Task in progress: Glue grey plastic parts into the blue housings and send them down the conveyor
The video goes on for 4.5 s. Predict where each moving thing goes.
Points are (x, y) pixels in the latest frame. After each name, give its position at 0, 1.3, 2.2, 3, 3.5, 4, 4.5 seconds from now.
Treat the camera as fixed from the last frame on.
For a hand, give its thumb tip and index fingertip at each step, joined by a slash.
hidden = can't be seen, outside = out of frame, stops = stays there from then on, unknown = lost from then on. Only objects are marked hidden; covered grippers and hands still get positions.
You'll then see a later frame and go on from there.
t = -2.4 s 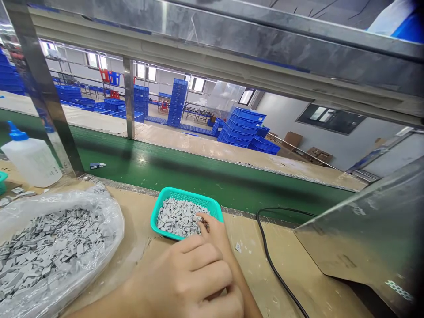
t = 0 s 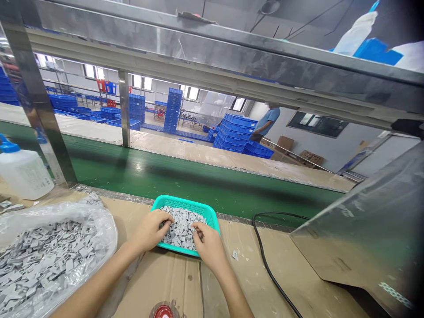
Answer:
small grey plastic part: hidden hidden hidden hidden hidden (180, 232) (172, 302)
left hand: (168, 221)/(174, 224) (173, 224)/(178, 226) (169, 223)/(172, 225) (167, 223)/(176, 219) (172, 224)/(177, 221) (182, 233)/(181, 233) (165, 247)/(170, 239)
right hand: (196, 232)/(190, 230) (197, 232)/(190, 229) (197, 232)/(188, 227) (196, 232)/(188, 226) (196, 227)/(191, 218) (185, 236)/(178, 238) (182, 308)/(171, 308)

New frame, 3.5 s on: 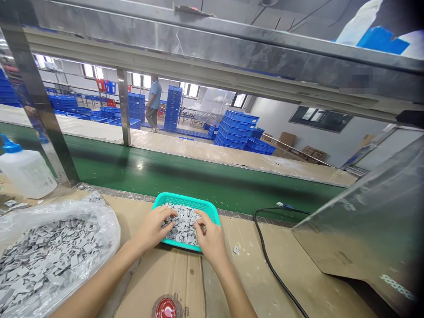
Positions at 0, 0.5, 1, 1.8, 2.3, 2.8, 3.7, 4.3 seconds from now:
small grey plastic part: hidden (181, 228) (174, 294) (162, 312) (165, 306) (161, 311) (160, 317) (202, 285)
left hand: (173, 220)/(178, 217) (183, 228)/(181, 229) (166, 242)/(171, 235) (160, 232)/(162, 238) (160, 232)/(161, 238) (159, 232)/(162, 238) (155, 230)/(162, 218) (207, 197)/(211, 186)
right hand: (197, 223)/(192, 214) (186, 231)/(179, 233) (183, 300)/(172, 300) (174, 314)/(159, 317) (178, 310)/(163, 310) (176, 313)/(159, 316) outside (210, 295)/(201, 293)

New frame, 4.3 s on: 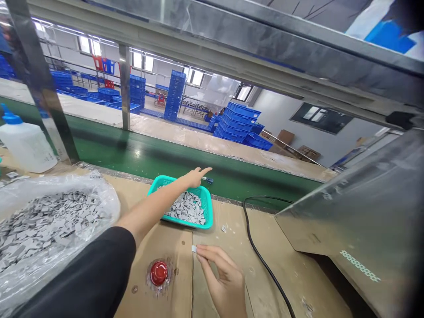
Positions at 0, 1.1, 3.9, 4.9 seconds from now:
blue housing with grey tip: (208, 180) (198, 213) (152, 173) hidden
small grey plastic part: (194, 249) (197, 258) hidden hidden
left hand: (203, 182)/(208, 173) (201, 225)/(200, 203) (153, 175)/(157, 178) (137, 164)/(135, 164)
right hand: (201, 257)/(193, 254) (200, 261)/(198, 258) (193, 221)/(190, 204) (184, 205)/(183, 206)

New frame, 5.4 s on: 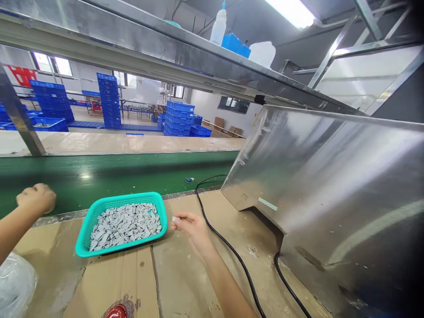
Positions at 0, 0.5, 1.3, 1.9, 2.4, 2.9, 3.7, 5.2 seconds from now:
blue housing with grey tip: (189, 179) (195, 178) hidden hidden outside outside outside (15, 230)
small grey plastic part: (176, 219) (187, 249) (174, 246) outside (105, 314) (100, 314) (100, 309) hidden
left hand: (62, 187)/(63, 185) (187, 182)/(186, 178) (147, 244)/(149, 238) outside (47, 308)/(47, 292) (52, 296)/(61, 276) (56, 310)/(59, 302) (46, 215)/(63, 202)
right hand: (173, 220)/(171, 217) (191, 251)/(186, 251) (176, 250)/(170, 251) outside (114, 306)/outside (115, 302)/outside (114, 301)/(100, 312) (134, 221)/(131, 213)

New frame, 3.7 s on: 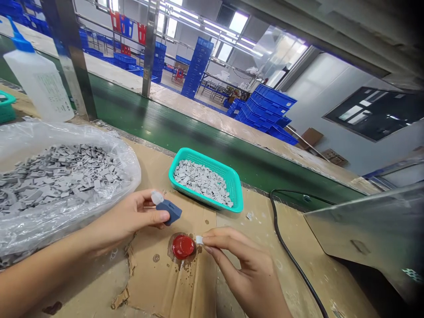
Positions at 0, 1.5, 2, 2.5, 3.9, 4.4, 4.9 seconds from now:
white glue bottle with blue nozzle: (39, 84) (39, 84) (39, 84) (42, 79) hidden (127, 246) hidden
blue housing with grey tip: (168, 208) (181, 132) (173, 119) stops
left hand: (171, 214)/(169, 209) (176, 136)/(181, 134) (150, 102)/(142, 80) (53, 68)/(24, 58) unknown
right hand: (211, 244)/(201, 243) (231, 186)/(227, 176) unknown

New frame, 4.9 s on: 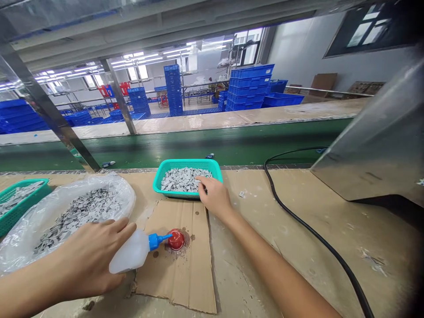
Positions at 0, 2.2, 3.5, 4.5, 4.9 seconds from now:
blue housing with grey tip: (210, 156) (210, 156) (164, 173) (151, 218) (151, 217)
right hand: (201, 183)/(194, 179) (199, 178)/(191, 178) (176, 180)/(172, 181) (179, 232)/(171, 233) (177, 232)/(170, 233)

